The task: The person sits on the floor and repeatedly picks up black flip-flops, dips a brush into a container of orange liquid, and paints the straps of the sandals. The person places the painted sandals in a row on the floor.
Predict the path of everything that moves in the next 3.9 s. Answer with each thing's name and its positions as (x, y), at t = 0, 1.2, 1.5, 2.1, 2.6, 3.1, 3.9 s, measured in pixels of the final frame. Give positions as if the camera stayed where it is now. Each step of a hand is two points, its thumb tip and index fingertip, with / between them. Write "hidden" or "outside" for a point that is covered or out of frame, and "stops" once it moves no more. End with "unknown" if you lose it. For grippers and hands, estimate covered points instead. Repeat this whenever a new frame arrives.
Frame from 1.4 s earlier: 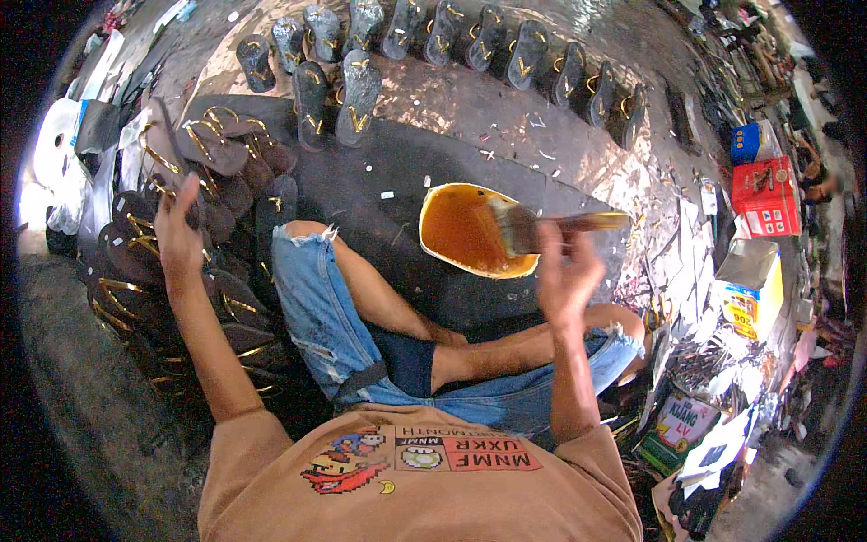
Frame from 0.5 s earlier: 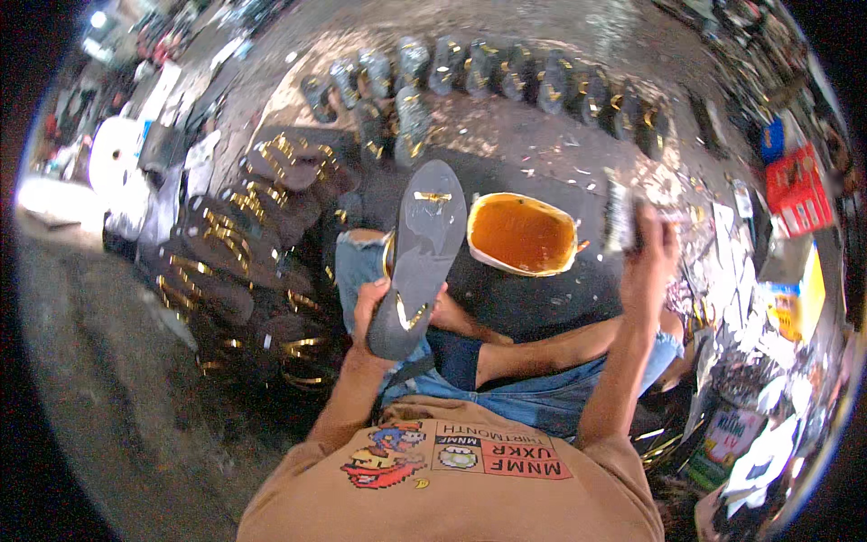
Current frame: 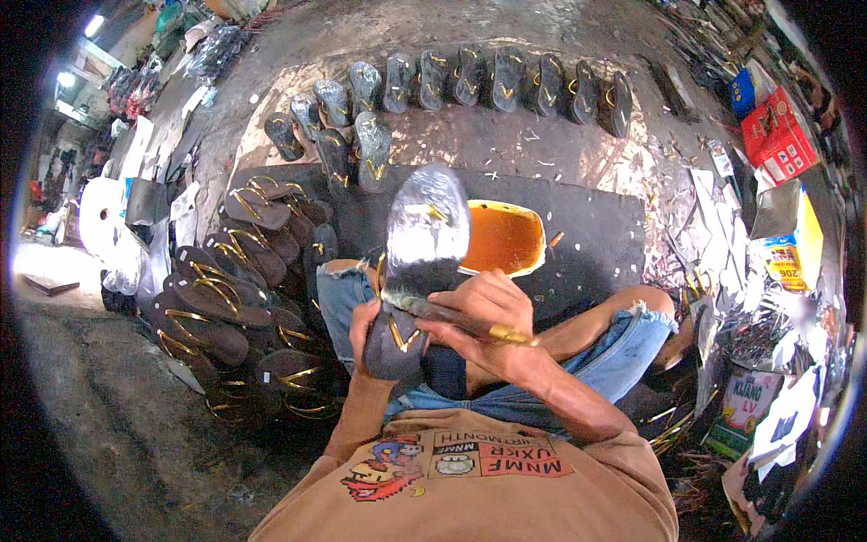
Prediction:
wooden-handled paintbrush: (444, 314) (487, 325) (523, 298) (520, 291) (612, 220) (538, 214) (572, 242)
black flip-flop with gold straps: (417, 268) (437, 209) (443, 208) (352, 129) (417, 151) (398, 151) (398, 151)
black flip-flop with gold straps: (257, 207) (257, 207) (257, 207) (257, 207) (257, 207) (244, 205) (355, 295)
left hand: (369, 300)/(414, 292) (390, 223)/(430, 203) (388, 218)/(430, 204) (328, 137)/(335, 113) (403, 166)/(396, 162) (262, 221)/(231, 242) (358, 337)/(357, 315)
right hand: (447, 301)/(447, 280) (440, 325)/(453, 315) (476, 291)/(491, 277) (500, 279)/(509, 268) (594, 213)/(598, 211) (527, 219)/(538, 211) (570, 237)/(577, 238)

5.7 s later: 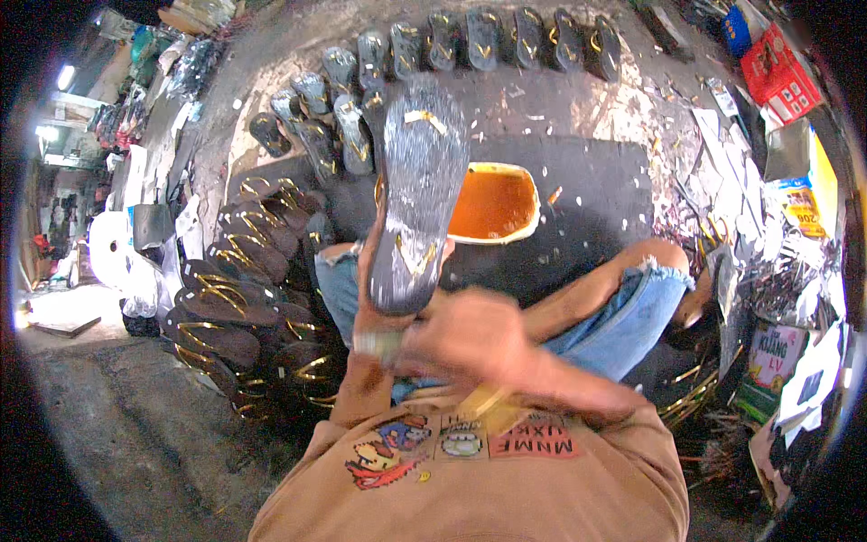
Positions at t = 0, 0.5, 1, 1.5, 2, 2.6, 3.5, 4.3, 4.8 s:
wooden-handled paintbrush: (427, 366) (463, 316) (509, 198) (611, 173) (626, 168) (506, 196) (559, 233) (438, 249) (570, 124)
black flip-flop with gold straps: (416, 196) (412, 185) (431, 182) (416, 105) stops
black flip-flop with gold straps: hidden hidden hidden (256, 194) (256, 194) (269, 192) (359, 274) (413, 260) (416, 249)
left hand: (413, 234)/(424, 204) (407, 210)/(425, 198) (392, 215)/(421, 186) (416, 115)/(415, 107) (265, 181)/(236, 201) (268, 187)/(261, 197) (363, 328)/(360, 308) (367, 286)/(416, 264) (355, 288)/(420, 276)
right hand: (436, 310)/(441, 298) (431, 301)/(436, 278) (451, 233)/(474, 221) (587, 162)/(592, 165) (621, 163)/(612, 172) (508, 204)/(515, 194) (562, 219)/(563, 218) (415, 237)/(430, 210) (519, 132)/(545, 133)

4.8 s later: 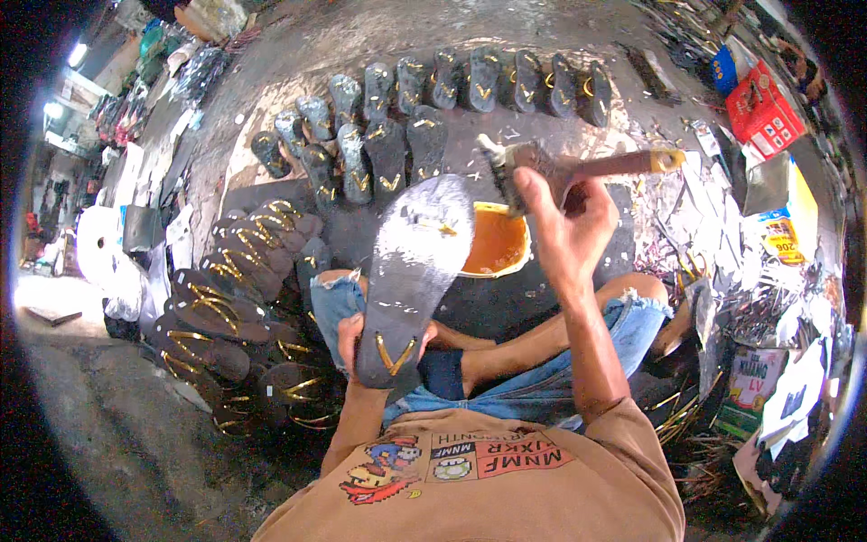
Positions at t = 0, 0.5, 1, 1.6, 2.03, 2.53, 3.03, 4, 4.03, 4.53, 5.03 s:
wooden-handled paintbrush: (562, 171) (560, 154) (468, 240) (496, 306) (495, 228) (630, 196) (616, 207) (564, 210) (564, 212) (579, 235) (503, 203)
black flip-flop with gold straps: (413, 279) (424, 286) (430, 238) (415, 219) (436, 213) (414, 92) (483, 151) stops
black flip-flop with gold straps: hidden hidden hidden hidden hidden hidden hidden (267, 305) (287, 307) (350, 317) (379, 289)
left hand: (354, 313)/(415, 305) (376, 317)/(421, 305) (383, 259)/(413, 239) (388, 237)/(414, 223) (390, 227)/(421, 205) (399, 113)/(403, 108) (450, 167)/(439, 155) (264, 364)/(262, 353) (276, 361)/(273, 350) (338, 361)/(319, 344) (350, 318)/(382, 301)
right hand: (517, 177)/(539, 178) (522, 164)/(538, 159) (424, 273)/(439, 266) (450, 306)/(464, 296) (453, 279)/(462, 266) (608, 189)/(611, 183) (605, 197)/(603, 199) (559, 204)/(564, 206) (560, 208)/(565, 210) (566, 238)/(569, 237) (491, 217)/(501, 204)

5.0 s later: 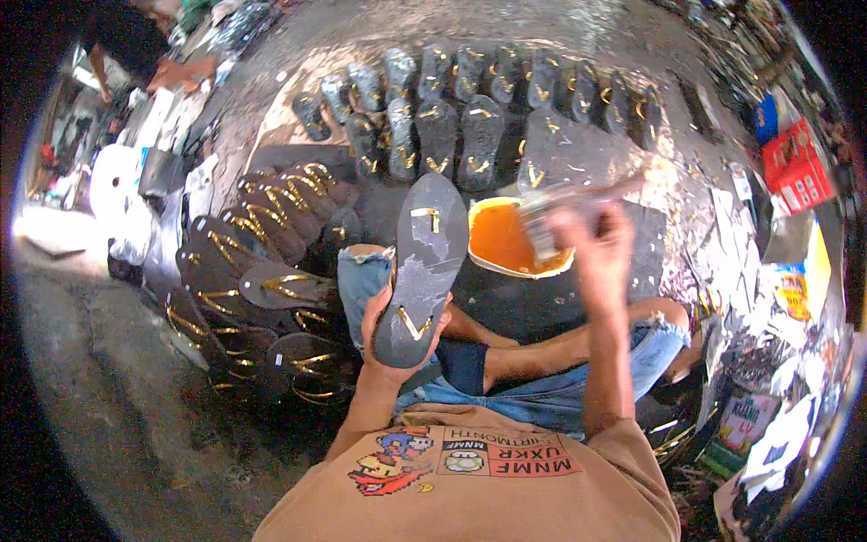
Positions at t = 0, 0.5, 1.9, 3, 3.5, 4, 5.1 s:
wooden-handled paintbrush: (569, 210) (571, 227) (531, 327) (607, 344) (706, 302) (711, 285) (618, 259)
black flip-flop with gold straps: (421, 271) (453, 278) (482, 219) (514, 176) (578, 168) (589, 165) (589, 165)
black flip-flop with gold straps: (289, 287) (289, 287) (289, 287) (289, 287) (289, 287) (276, 281) (404, 344)
left hand: (386, 296)/(421, 283) (412, 311)/(447, 290) (439, 228)/(467, 213) (505, 190)/(495, 154) (573, 168)/(571, 159) (329, 277)/(331, 246) (372, 353)/(363, 324)
right hand: (556, 221)/(565, 210) (508, 254)/(523, 241) (504, 306)/(522, 293) (582, 342)/(592, 336) (698, 280)/(699, 280) (691, 268)/(693, 265) (611, 254)/(614, 251)

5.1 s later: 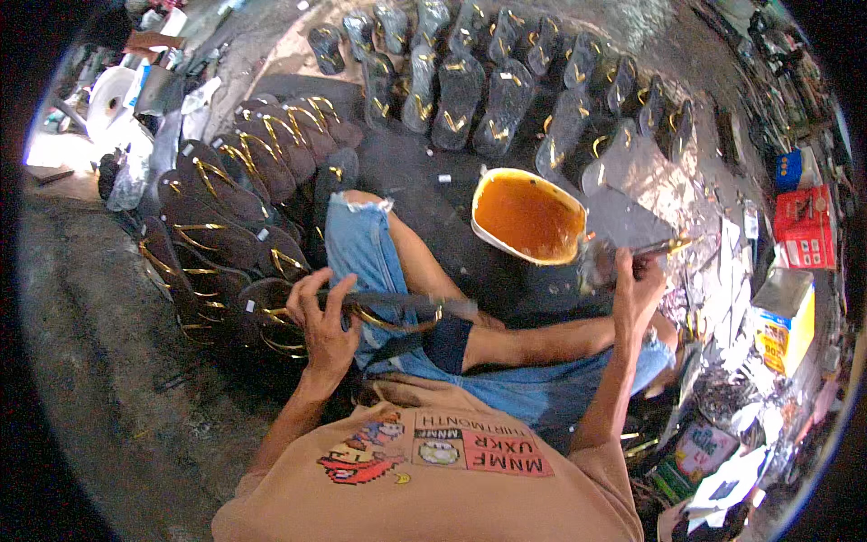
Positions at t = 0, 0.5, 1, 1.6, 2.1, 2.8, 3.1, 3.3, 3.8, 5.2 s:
wooden-handled paintbrush: (623, 262) (622, 259) (533, 213) (608, 215) (461, 381) (612, 250) (430, 391) (599, 235) (711, 388) (575, 220)
black flip-flop with gold straps: (386, 309) (373, 243) (442, 242) (474, 267) (489, 214) (514, 196) (516, 200) (534, 227) (659, 152) (658, 187)
left hand: (350, 313)/(345, 281) (349, 304)/(353, 270) (375, 252)/(428, 246) (398, 266)/(452, 263) (451, 235)/(471, 212) (462, 206)/(494, 192) (454, 190)/(490, 176) (470, 210)/(510, 203) (630, 141)/(635, 145) (185, 210)/(180, 204)
right hand: (618, 255)/(621, 252) (619, 249)/(616, 251) (530, 230)/(545, 215) (603, 202)/(616, 199) (476, 329)/(480, 308) (568, 249)/(577, 246) (472, 331)/(482, 316) (572, 241)/(585, 238) (726, 380)/(716, 374) (583, 225)/(591, 221)

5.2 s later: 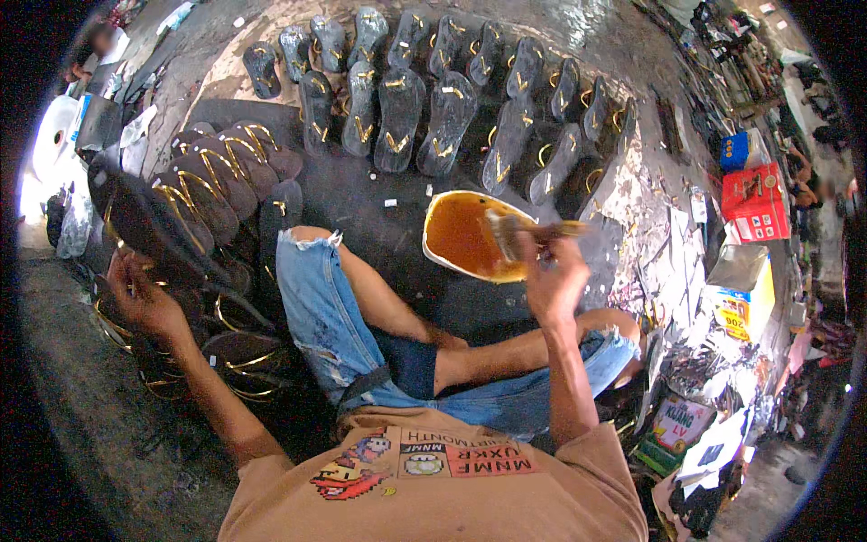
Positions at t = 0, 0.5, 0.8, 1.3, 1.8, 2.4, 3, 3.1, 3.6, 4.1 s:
wooden-handled paintbrush: (531, 234) (570, 260) (573, 263) (600, 233) (460, 237) (561, 209) (486, 275) (436, 408) (510, 330) (634, 267)
black flip-flop with gold straps: (146, 224) (164, 256) (304, 317) (314, 296) (439, 299) (486, 316) (489, 242) (479, 229) (505, 225) (297, 24)
black flip-flop with gold straps: (190, 257) (253, 265) stops
black flip-flop with gold straps: (129, 196) (265, 158) stops
left hand: (132, 262)/(126, 255) (154, 280)/(146, 274) (297, 341)/(282, 322) (315, 343)/(309, 313) (364, 296)/(408, 286) (373, 317)/(416, 287) (400, 238)/(430, 215) (398, 215)/(430, 194) (445, 246)/(452, 212) (263, 39)/(289, 15)
right hand: (539, 238)/(546, 233) (570, 254)/(572, 255) (574, 259)/(573, 255) (622, 242)/(611, 231) (459, 252)/(480, 230) (538, 228)/(558, 216) (459, 296)/(474, 275) (433, 362)/(446, 326) (481, 312)/(499, 295) (600, 270)/(605, 260)

